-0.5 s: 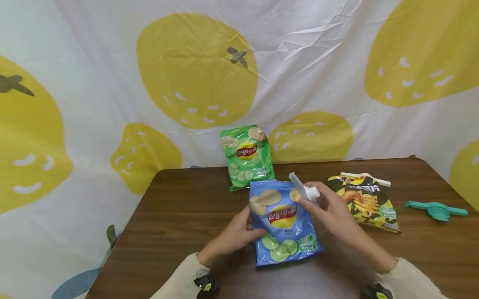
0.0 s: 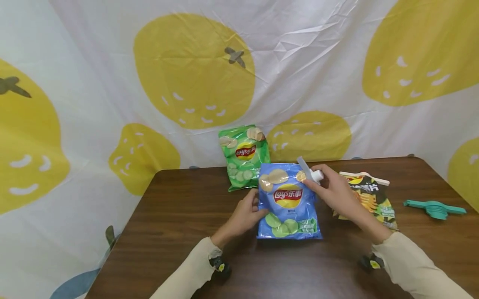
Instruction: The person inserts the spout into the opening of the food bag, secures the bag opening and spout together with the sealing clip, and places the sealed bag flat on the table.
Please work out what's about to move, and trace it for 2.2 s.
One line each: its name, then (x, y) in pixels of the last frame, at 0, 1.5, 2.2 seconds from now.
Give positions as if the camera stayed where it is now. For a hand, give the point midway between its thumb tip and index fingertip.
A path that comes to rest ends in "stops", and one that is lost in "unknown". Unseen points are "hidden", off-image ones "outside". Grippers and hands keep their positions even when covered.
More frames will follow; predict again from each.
blue Lay's chip bag with gray clip and white spout: (289, 202) (297, 190) (292, 189)
left hand: (268, 199) (268, 185) unknown
right hand: (306, 176) (296, 167) unknown

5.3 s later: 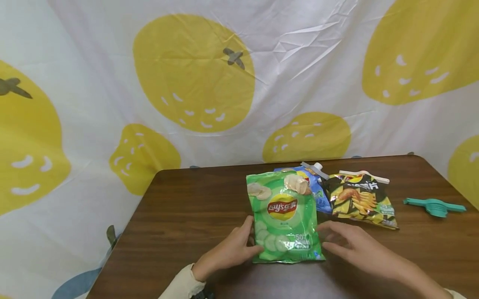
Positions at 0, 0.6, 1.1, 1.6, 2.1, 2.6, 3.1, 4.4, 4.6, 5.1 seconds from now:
teal sealing clip: (434, 203) (434, 203) (424, 203) (425, 204) (403, 191) (321, 218) (289, 225) (277, 217) stops
teal capped spout: (437, 210) (437, 210) (432, 208) (430, 219) (408, 203) (332, 223) (302, 228) (287, 230) stops
left hand: (264, 232) (263, 231) (263, 229) (261, 223) (252, 209) (281, 215) (285, 227) (281, 206) (280, 209) (279, 210)
right hand: (318, 231) (404, 188) (418, 201) (416, 204) (389, 192) (321, 217) (296, 228) (290, 221) stops

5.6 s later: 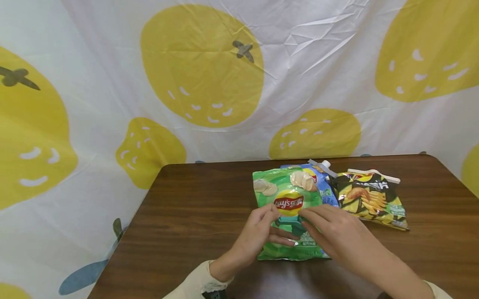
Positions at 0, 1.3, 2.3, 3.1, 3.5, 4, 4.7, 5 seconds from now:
teal sealing clip: (291, 220) (290, 221) (288, 220) (301, 256) (297, 265) (297, 271) (304, 279) (305, 285)
teal capped spout: (296, 228) hidden (297, 230) (301, 251) (300, 262) (297, 282) stops
left hand: (281, 213) (290, 218) (287, 216) (295, 267) (293, 275) (287, 270) (286, 277) (287, 277)
right hand: (300, 218) (299, 222) (300, 223) (305, 239) (300, 253) (297, 261) (298, 267) (296, 269)

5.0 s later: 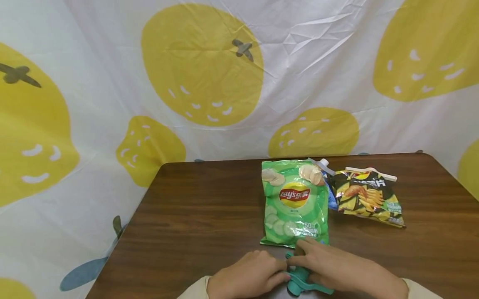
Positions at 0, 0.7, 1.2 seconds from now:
teal sealing clip: (303, 282) (302, 270) (302, 270)
teal capped spout: (297, 281) (311, 218) hidden
left hand: (285, 273) (280, 261) unknown
right hand: (294, 265) (314, 215) unknown

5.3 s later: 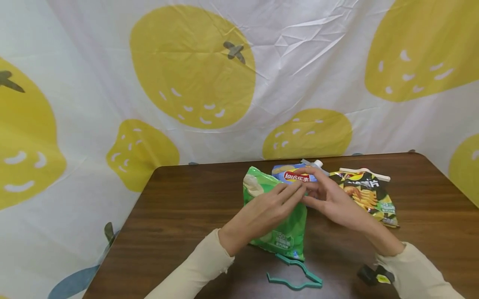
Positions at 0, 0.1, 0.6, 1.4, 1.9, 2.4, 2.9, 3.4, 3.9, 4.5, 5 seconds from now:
green Lay's chip bag: (278, 222) (278, 222) (277, 218) (271, 216) (271, 213) (272, 214) (273, 216) stops
teal sealing clip: (299, 274) (299, 274) (299, 274) (295, 275) (304, 253) (303, 202) (295, 193) (289, 188) (284, 187) (286, 186) (287, 191)
teal capped spout: (305, 192) (305, 192) hidden hidden hidden hidden hidden (288, 185) (282, 181) (285, 182) (285, 185)
left hand: (295, 191) (295, 191) (288, 186) (283, 184) (279, 181) (282, 182) (283, 184) (281, 182) (276, 178) (279, 182) (279, 183)
right hand: (298, 182) (297, 183) (302, 213) (300, 282) (313, 262) (310, 213) (289, 195) (289, 191) (285, 188) (288, 187) (284, 192)

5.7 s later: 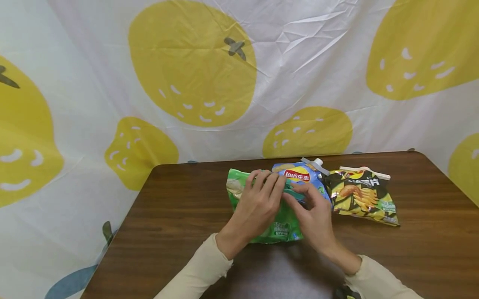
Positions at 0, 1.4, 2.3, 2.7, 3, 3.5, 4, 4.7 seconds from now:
green Lay's chip bag: (272, 218) (259, 219) (268, 221) (276, 226) (275, 225) (271, 231) (270, 231) (264, 234)
teal sealing clip: (291, 191) (274, 188) (284, 185) (285, 185) (283, 187) (286, 194) (287, 197) (284, 199)
teal capped spout: (288, 184) (278, 185) (288, 182) (291, 183) (287, 186) (290, 190) (292, 194) (288, 197)
left hand: (282, 183) (266, 177) (272, 183) (277, 180) (277, 182) stops
right hand: (287, 192) (286, 186) (284, 185) (286, 183) (288, 182) (289, 187) (291, 191) (286, 196)

